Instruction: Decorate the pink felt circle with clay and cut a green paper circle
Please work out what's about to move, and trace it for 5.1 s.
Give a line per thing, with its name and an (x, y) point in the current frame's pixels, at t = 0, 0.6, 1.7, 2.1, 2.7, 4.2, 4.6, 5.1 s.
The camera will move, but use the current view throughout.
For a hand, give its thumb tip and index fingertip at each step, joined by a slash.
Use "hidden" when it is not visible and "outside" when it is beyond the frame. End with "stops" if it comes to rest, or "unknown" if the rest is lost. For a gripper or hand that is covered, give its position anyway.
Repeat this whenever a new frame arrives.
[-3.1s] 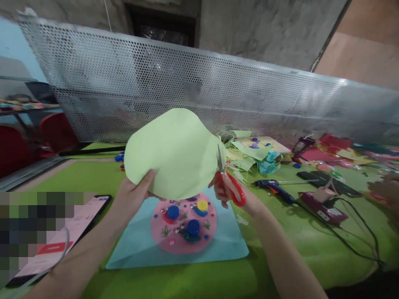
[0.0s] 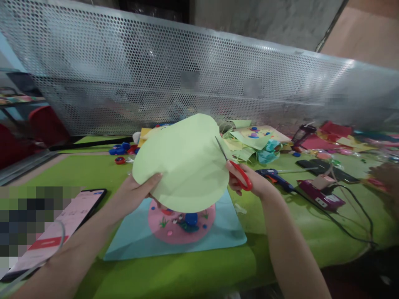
light green paper circle: (183, 164) (186, 170) (192, 185) (193, 192) (188, 166) (184, 182) (186, 188) (185, 189)
red-handled scissors: (232, 165) (233, 166) (236, 170) (238, 172) (235, 164) (227, 172) stops
left hand: (162, 172)/(165, 167) (165, 175)/(167, 171) (170, 183)/(172, 180) (171, 187)/(171, 179) (164, 166)/(168, 171) (158, 167)/(150, 181) (161, 169)/(154, 182) (163, 170)/(156, 185)
right hand: (223, 162)/(235, 176) (224, 163)/(237, 178) (226, 171)/(240, 181) (229, 175)/(243, 183) (228, 163)/(234, 176) (218, 170)/(232, 181) (219, 173)/(234, 184) (218, 175)/(234, 184)

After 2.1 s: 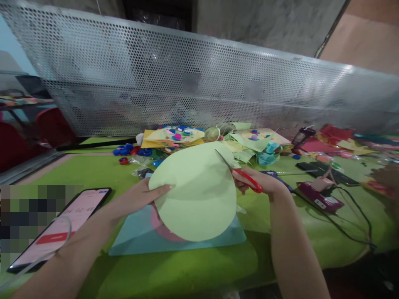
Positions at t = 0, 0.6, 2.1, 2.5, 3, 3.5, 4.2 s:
light green paper circle: (195, 191) (190, 166) (186, 181) (188, 187) (187, 189) (188, 194) (187, 207)
red-handled scissors: (238, 172) (234, 164) (227, 172) (229, 173) (229, 173) (228, 174) (228, 178)
left hand: (173, 186)/(173, 179) (167, 165)/(171, 171) (161, 167)/(153, 180) (164, 168)/(157, 181) (166, 169)/(159, 184) (167, 172)/(156, 186) (172, 177)/(164, 188)
right hand: (229, 175)/(242, 183) (228, 163)/(234, 177) (218, 170)/(232, 181) (220, 173)/(234, 184) (218, 175)/(234, 184) (218, 176)/(233, 183) (218, 182)/(234, 187)

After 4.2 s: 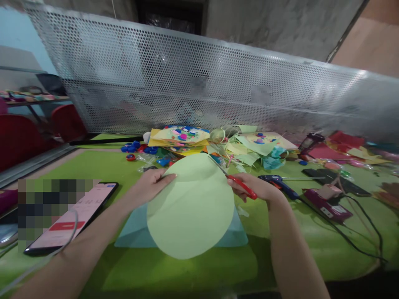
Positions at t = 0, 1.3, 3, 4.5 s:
light green paper circle: (191, 206) (193, 177) hidden (189, 212)
red-handled scissors: (233, 179) (237, 172) (236, 176) (234, 185)
left hand: (178, 175)/(170, 186) (175, 168)/(173, 172) unknown
right hand: (223, 183)/(238, 189) (231, 172)/(242, 186) (224, 179)/(239, 187) (226, 192)/(235, 196)

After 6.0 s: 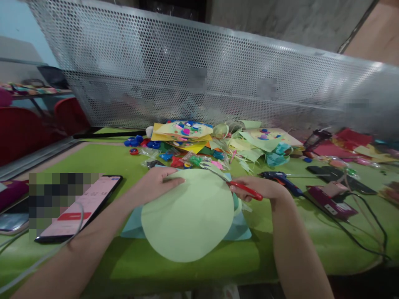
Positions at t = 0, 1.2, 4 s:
light green paper circle: (188, 215) (185, 228) (190, 175)
red-handled scissors: (234, 184) (231, 190) (225, 157)
left hand: (184, 179)/(173, 187) (187, 187)/(173, 193) (172, 159)/(170, 166)
right hand: (225, 192)/(233, 198) (223, 199)/(235, 205) (212, 168)/(218, 159)

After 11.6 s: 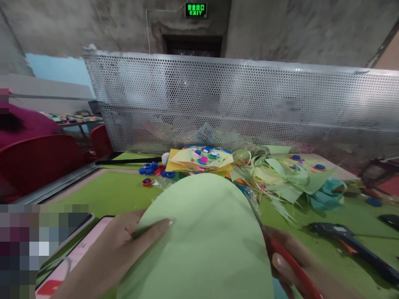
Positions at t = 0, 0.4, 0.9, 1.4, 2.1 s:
light green paper circle: (199, 245) (201, 248) (201, 259) (203, 260) (204, 267)
red-handled scissors: (273, 244) (273, 243) (278, 245) (283, 249) (280, 246)
left hand: (172, 226)/(155, 248) (175, 227)/(166, 242) (180, 225)/(162, 245) (178, 219)/(159, 240) (179, 229)/(164, 244)

